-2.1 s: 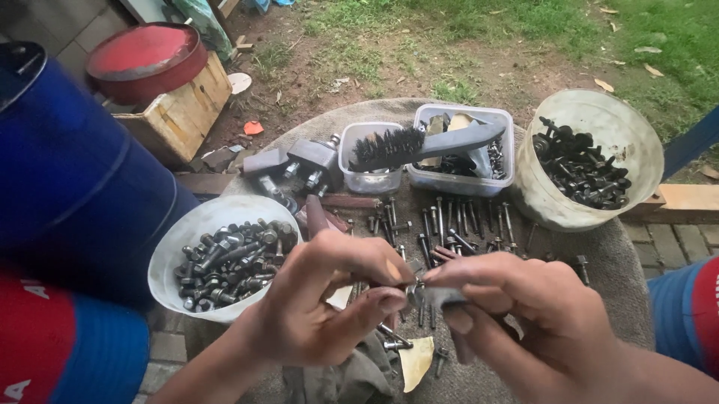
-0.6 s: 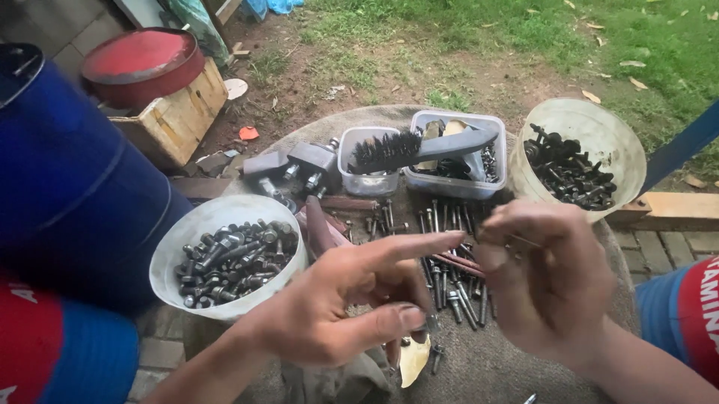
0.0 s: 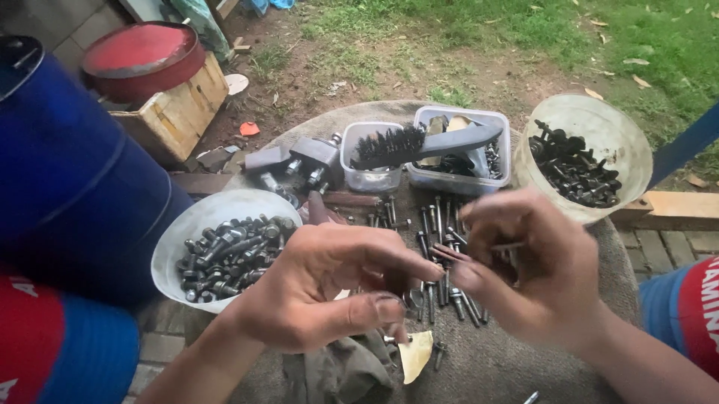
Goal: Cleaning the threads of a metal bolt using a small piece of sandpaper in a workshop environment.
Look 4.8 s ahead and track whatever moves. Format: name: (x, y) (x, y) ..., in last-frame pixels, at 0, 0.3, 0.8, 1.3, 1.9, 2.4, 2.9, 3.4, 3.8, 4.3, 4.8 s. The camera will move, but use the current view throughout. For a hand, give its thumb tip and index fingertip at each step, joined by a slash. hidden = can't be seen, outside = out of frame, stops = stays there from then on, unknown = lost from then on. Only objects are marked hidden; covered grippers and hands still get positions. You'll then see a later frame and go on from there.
metal bolt: (407, 301) (404, 276) (416, 283) (390, 220) (389, 217) (391, 222) (383, 223) (410, 263) (415, 273) (403, 291) (401, 297)
flat silver utility blade: (506, 249) (462, 274) (456, 287) (434, 280) (409, 271) stops
small dark sandpaper piece: hidden hidden hidden hidden hidden hidden (408, 243) (438, 265) (435, 274) (430, 293) (429, 296)
left hand: (399, 311)/(434, 275) (396, 294)/(415, 259) (408, 297)/(425, 267) (391, 228)/(391, 208) (389, 225)/(399, 205) (394, 229)/(399, 211) (388, 230)/(395, 212) (401, 272)/(415, 248) (409, 283)/(419, 260) (404, 306)/(386, 274) (403, 315)/(384, 289)
right hand: (455, 267)/(465, 229) (463, 283)/(442, 281) (460, 294)/(447, 274) (418, 252)/(417, 243) (430, 372)/(443, 342) (400, 282)/(386, 274) (396, 257)/(395, 262) (438, 286)/(428, 258) (441, 284)/(434, 268) (429, 308)/(438, 294) (432, 306)/(440, 297)

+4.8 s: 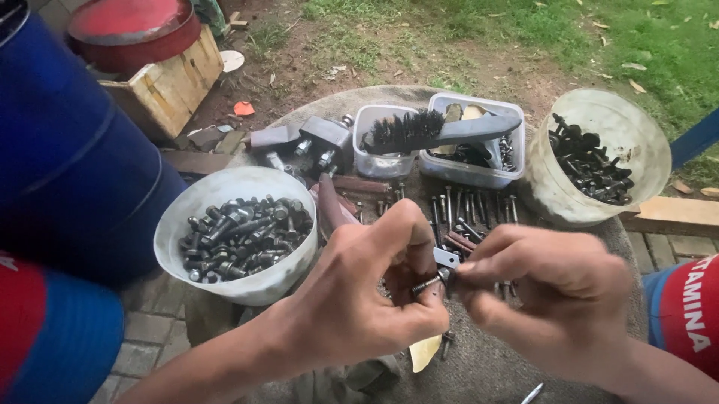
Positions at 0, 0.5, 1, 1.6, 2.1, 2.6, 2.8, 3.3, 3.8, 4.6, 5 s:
metal bolt: (430, 282) (430, 283) (430, 284) (435, 287) (436, 287) (440, 299) (438, 293) (441, 302) (446, 295) (437, 300) (456, 295)
small dark sandpaper piece: (455, 282) (455, 284) (451, 295) (459, 285) (460, 290) (464, 291) (481, 289) (461, 301) (464, 296) (474, 276) (483, 292)
left hand: (430, 300)/(414, 272) (430, 298)/(409, 273) (425, 301)/(409, 276) (429, 303)/(415, 278) (429, 296)/(423, 287) (438, 302)/(432, 296) (434, 298)/(430, 292) (429, 306)/(430, 297) (430, 304)/(427, 298) (441, 300)/(444, 297) (458, 308)/(465, 280)
right hand: (457, 292)/(467, 283) (460, 294)/(477, 287) (447, 298)/(455, 308) (458, 293)/(471, 281) (460, 298)/(473, 289) (467, 292)/(473, 288) (484, 293)/(494, 286) (469, 301)/(467, 302) (467, 297)/(478, 293) (486, 270)/(470, 272) (465, 295)/(468, 291)

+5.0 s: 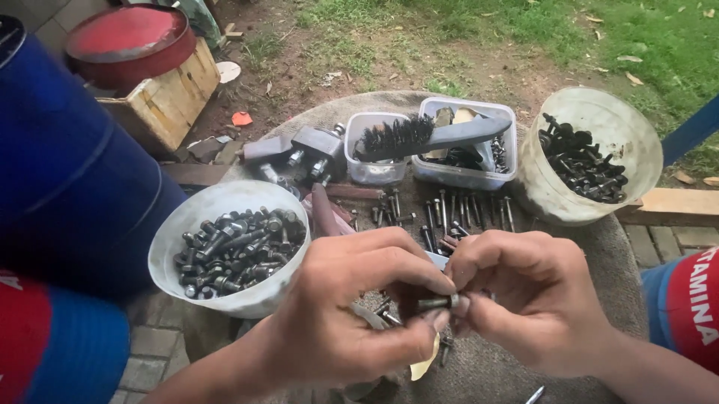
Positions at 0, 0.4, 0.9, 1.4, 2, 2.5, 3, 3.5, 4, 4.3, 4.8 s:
metal bolt: (440, 302) (443, 280) (460, 287) (458, 285) (456, 285) (459, 285) (456, 283) (455, 284) (454, 285) (450, 288) (459, 291)
small dark sandpaper piece: (470, 297) (480, 295) (481, 295) (472, 295) (472, 293) (470, 295) (470, 294) (470, 294) (472, 295) (493, 289) (475, 309)
left hand: (443, 315)/(449, 287) (440, 293)/(456, 272) (451, 294)/(473, 265) (452, 295)/(475, 269) (453, 290)/(474, 271) (454, 292)/(470, 268) (455, 290)/(470, 270) (454, 288)/(469, 269) (455, 290)/(470, 270) (451, 294)/(471, 273) (456, 296)/(475, 273)
right hand: (452, 301)/(456, 296) (493, 309)/(493, 285) (489, 302)/(509, 293) (483, 303)/(504, 296) (482, 297)/(511, 297) (478, 300)/(512, 306) (476, 301)/(513, 308) (482, 291)/(503, 307) (476, 298)/(517, 308) (501, 290)/(525, 285) (479, 309)/(514, 311)

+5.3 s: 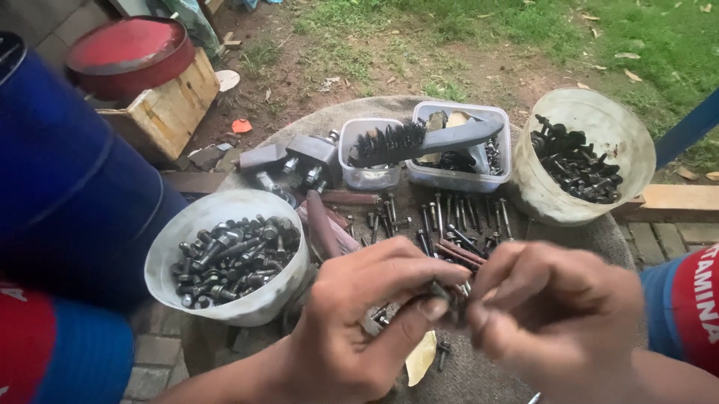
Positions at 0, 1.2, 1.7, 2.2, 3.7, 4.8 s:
metal bolt: (444, 295) (441, 302) (442, 287) (430, 274) (441, 289) (439, 292)
small dark sandpaper piece: (465, 313) (463, 297) (463, 298) (459, 299) (466, 301) (465, 315)
left hand: (439, 298)/(463, 277) (438, 305)/(446, 279) (436, 296)/(451, 251) (438, 286)/(444, 265) (449, 301)/(454, 285) (447, 303)/(455, 287)
right hand: (472, 321)/(500, 318) (464, 314)/(468, 293) (442, 316)/(457, 281) (474, 314)/(474, 292) (468, 295)/(499, 299) (471, 311)/(493, 311)

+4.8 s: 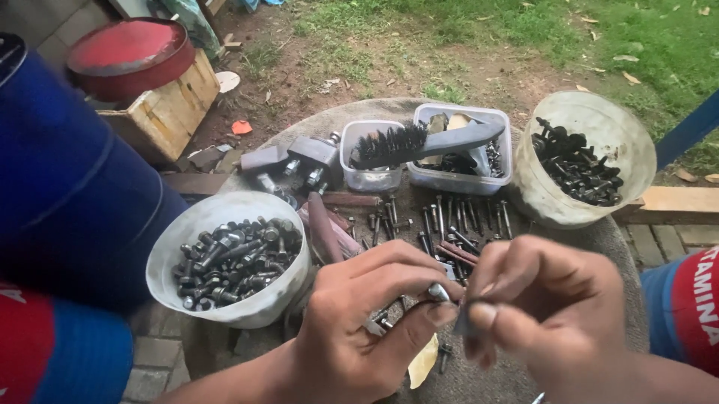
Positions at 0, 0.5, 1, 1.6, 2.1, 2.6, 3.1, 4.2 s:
metal bolt: (440, 294) (443, 294) (443, 288) (437, 272) (419, 227) (414, 216) (416, 218) (421, 221)
small dark sandpaper piece: (466, 318) (463, 322) (465, 313) (455, 298) (434, 242) (427, 238) (431, 232) (434, 237)
left hand: (449, 305)/(457, 290) (452, 303)/(456, 291) (452, 301)/(452, 286) (443, 283)/(450, 272) (427, 237)/(435, 229) (422, 230)/(428, 223) (420, 231)/(428, 217) (423, 231)/(433, 211)
right hand: (472, 313)/(494, 313) (470, 319)/(496, 316) (471, 305)/(495, 313) (468, 299)/(488, 300) (433, 239)/(448, 238) (432, 236)/(442, 236) (432, 222)/(448, 225) (435, 233)/(445, 233)

